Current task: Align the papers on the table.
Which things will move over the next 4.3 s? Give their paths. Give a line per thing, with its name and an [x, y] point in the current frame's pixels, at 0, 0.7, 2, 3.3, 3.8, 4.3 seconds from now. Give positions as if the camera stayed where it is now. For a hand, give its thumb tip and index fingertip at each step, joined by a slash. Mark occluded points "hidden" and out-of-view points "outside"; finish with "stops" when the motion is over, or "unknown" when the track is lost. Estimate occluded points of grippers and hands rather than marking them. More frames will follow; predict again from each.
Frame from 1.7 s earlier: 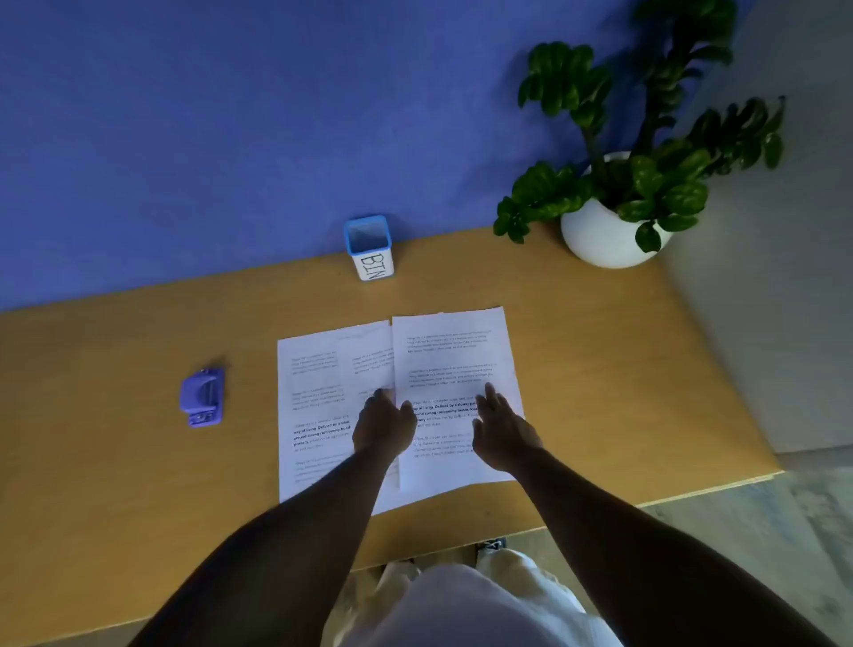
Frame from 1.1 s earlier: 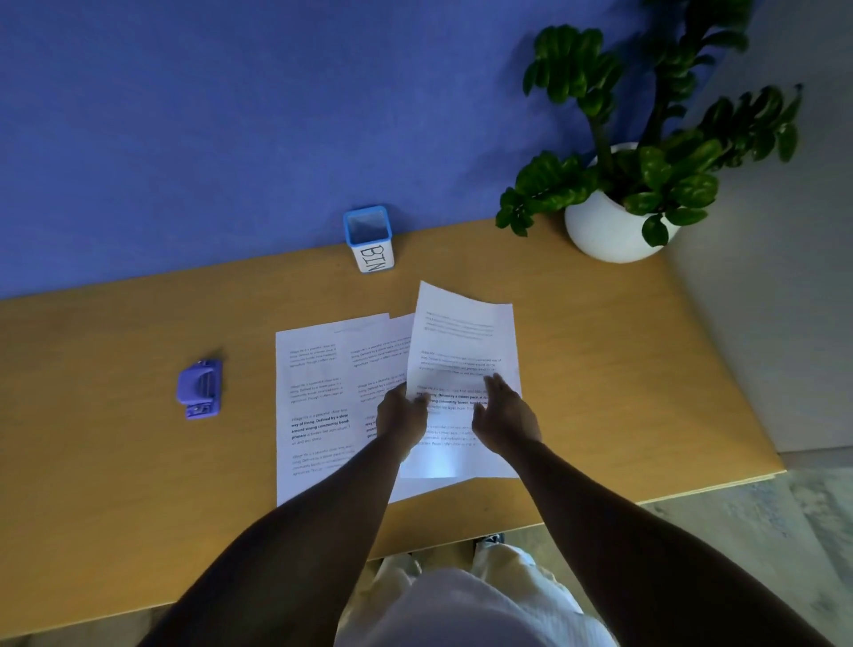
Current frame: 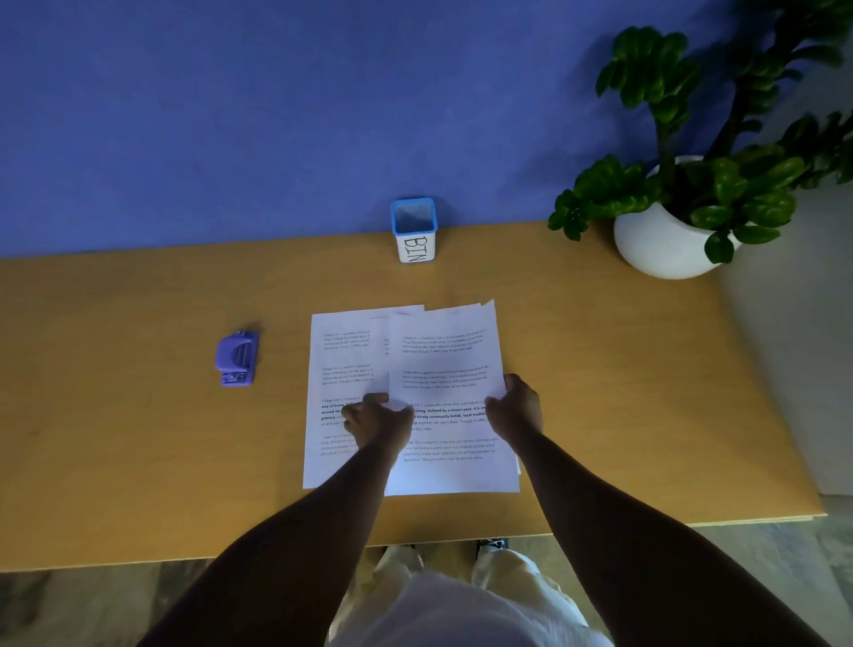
stack of printed white papers: [448, 399] [452, 398] [377, 398] [382, 402] [394, 363] [411, 297]
left hand: [411, 408]/[388, 403] [407, 397]/[411, 390] [325, 389]/[312, 390] [349, 389]/[343, 382] [357, 361]/[356, 350] [374, 310]/[369, 297]
right hand: [496, 400]/[493, 387] [499, 400]/[506, 378] [432, 381]/[425, 381] [435, 394]/[422, 387] [440, 358]/[447, 347] [451, 315]/[456, 295]

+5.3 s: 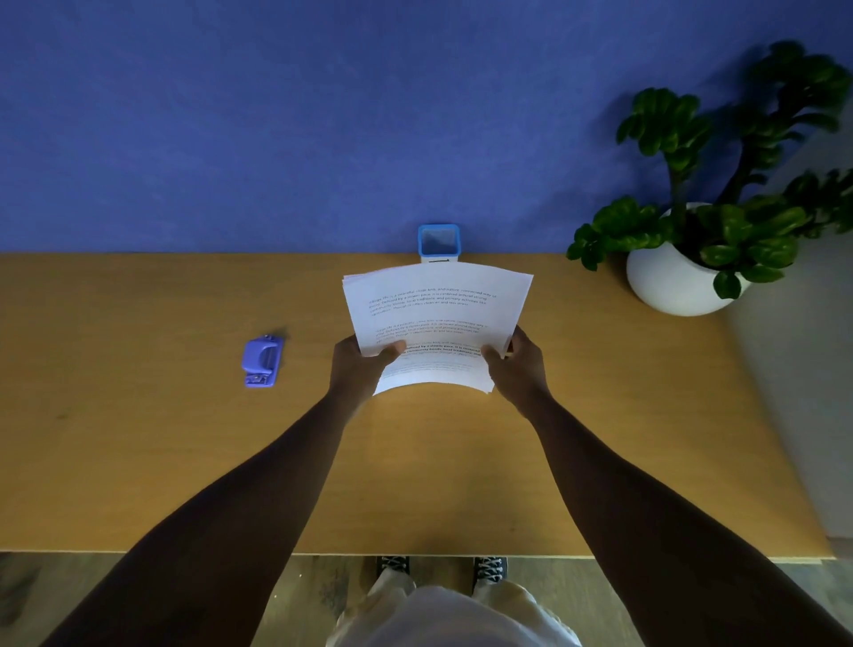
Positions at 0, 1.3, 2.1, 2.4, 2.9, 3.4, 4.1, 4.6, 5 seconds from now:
stack of printed white papers: [439, 331] [448, 283] [443, 329] [443, 326] [444, 339] [440, 337] [448, 298] [436, 287] [422, 282]
left hand: [404, 346]/[396, 335] [399, 333]/[393, 325] [376, 341]/[370, 333] [383, 343]/[378, 337] [383, 354]/[375, 346] [376, 359]/[368, 347] [359, 322]/[354, 323] [408, 332]/[408, 326] [387, 320]/[390, 323]
right hand: [488, 348]/[490, 330] [483, 346]/[488, 328] [502, 360]/[512, 344] [501, 363]/[509, 348] [505, 361]/[511, 348] [506, 348]/[507, 342] [514, 330]/[514, 319] [494, 335]/[499, 318] [501, 340]/[512, 326]

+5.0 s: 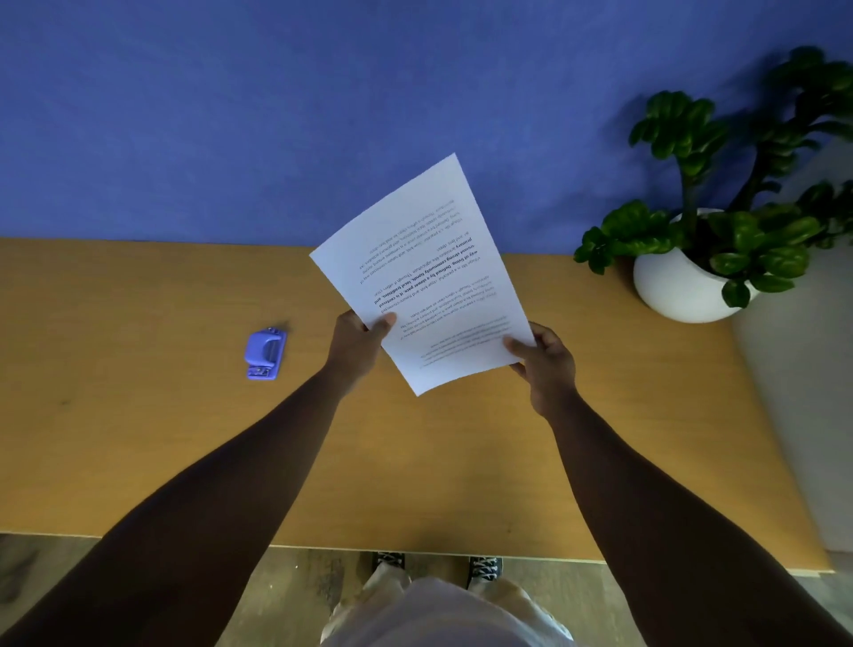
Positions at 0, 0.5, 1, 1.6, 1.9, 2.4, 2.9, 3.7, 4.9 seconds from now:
stack of printed white papers: [428, 280] [455, 312] [454, 320] [453, 318] [480, 294] [487, 283] [460, 286] [447, 345] [452, 345]
left hand: [391, 317]/[394, 321] [403, 327]/[403, 340] [403, 336]/[403, 343] [403, 336]/[404, 330] [387, 337]/[384, 333] [399, 335]/[393, 340] [395, 334]/[394, 330] [374, 343]/[376, 333] [387, 370]/[378, 356]
right hand: [505, 341]/[517, 327] [493, 347]/[497, 332] [492, 346]/[495, 335] [494, 334]/[497, 325] [502, 337]/[505, 322] [500, 334]/[509, 312] [502, 338]/[512, 313] [508, 363]/[519, 352] [512, 362]/[523, 352]

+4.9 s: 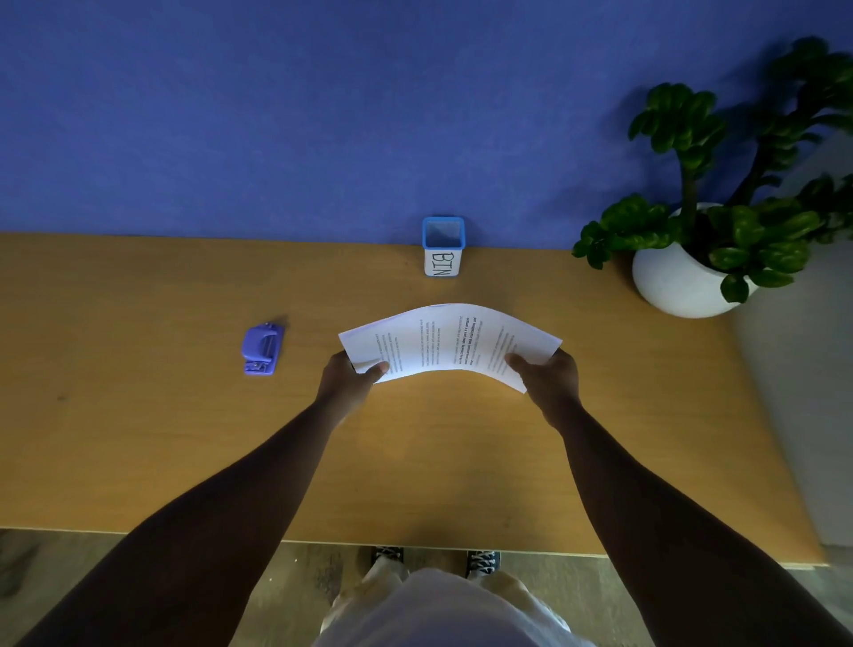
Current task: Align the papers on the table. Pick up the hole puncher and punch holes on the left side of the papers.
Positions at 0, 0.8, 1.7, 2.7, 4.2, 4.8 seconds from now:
stack of printed white papers: [449, 340] [456, 316] [456, 285] [451, 339] [458, 377] [450, 372]
purple hole puncher: [261, 348] [261, 348] [261, 348] [261, 348] [263, 346] [323, 348]
left hand: [385, 366]/[375, 352] [359, 328]/[355, 328] [406, 317]/[415, 307] [390, 334]/[404, 329] [251, 337]/[246, 352] [319, 343]/[315, 352]
right hand: [510, 357]/[521, 348] [520, 339]/[525, 329] [495, 355]/[508, 331] [500, 348]/[501, 341] [507, 378]/[499, 369] [499, 372]/[491, 365]

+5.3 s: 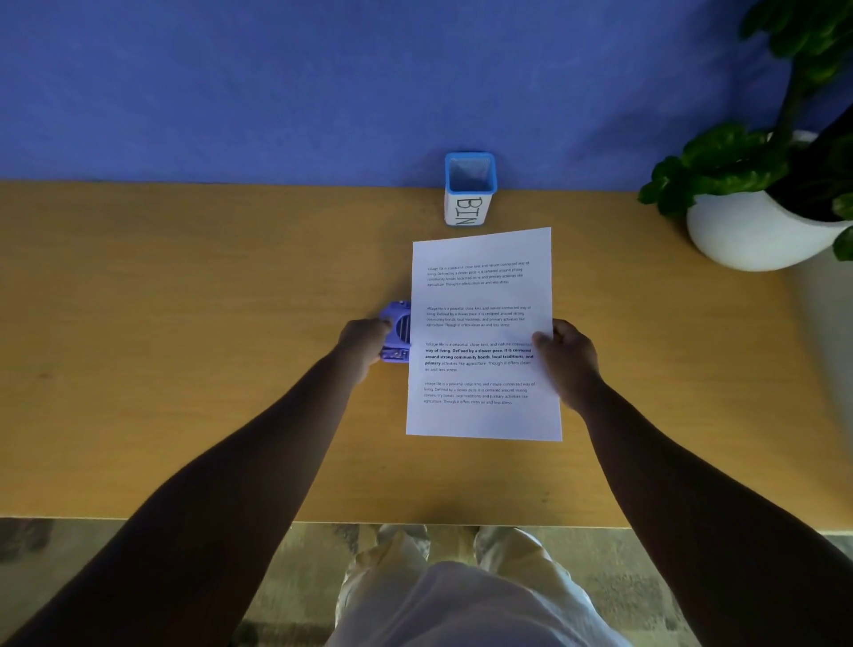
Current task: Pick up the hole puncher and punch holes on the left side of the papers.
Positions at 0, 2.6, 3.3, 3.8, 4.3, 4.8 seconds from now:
purple hole puncher: [396, 331] [417, 344] stops
left hand: [389, 323]/[389, 331] [407, 333]/[412, 335] [407, 329]/[410, 338] stops
right hand: [540, 335]/[531, 324] [538, 347]/[532, 334] [548, 336]/[552, 325] [552, 341]/[552, 333] [547, 351]/[544, 345] [547, 350]/[541, 340]

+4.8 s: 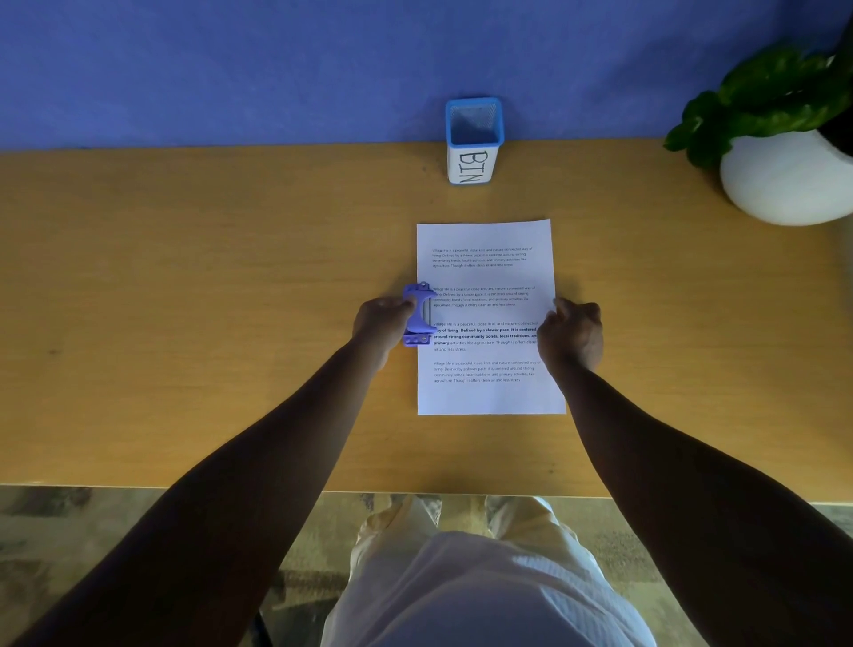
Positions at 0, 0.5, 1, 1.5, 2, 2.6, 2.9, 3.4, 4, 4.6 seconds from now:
left hand: [412, 298]/[411, 312] [419, 299]/[417, 308] [416, 302]/[419, 308] [416, 301]/[404, 295] [417, 302]/[401, 295] [419, 300]/[403, 298] [420, 300]/[404, 300] [435, 310]/[405, 325] [433, 340]/[396, 349] [448, 354]/[440, 357]
right hand: [557, 317]/[551, 307] [522, 312]/[536, 293] [495, 312]/[509, 282] [495, 312]/[510, 281] [494, 312]/[510, 281] [495, 313]/[510, 281] [493, 313]/[511, 283] [492, 313]/[509, 286] [517, 324]/[540, 296] [533, 340]/[553, 309]

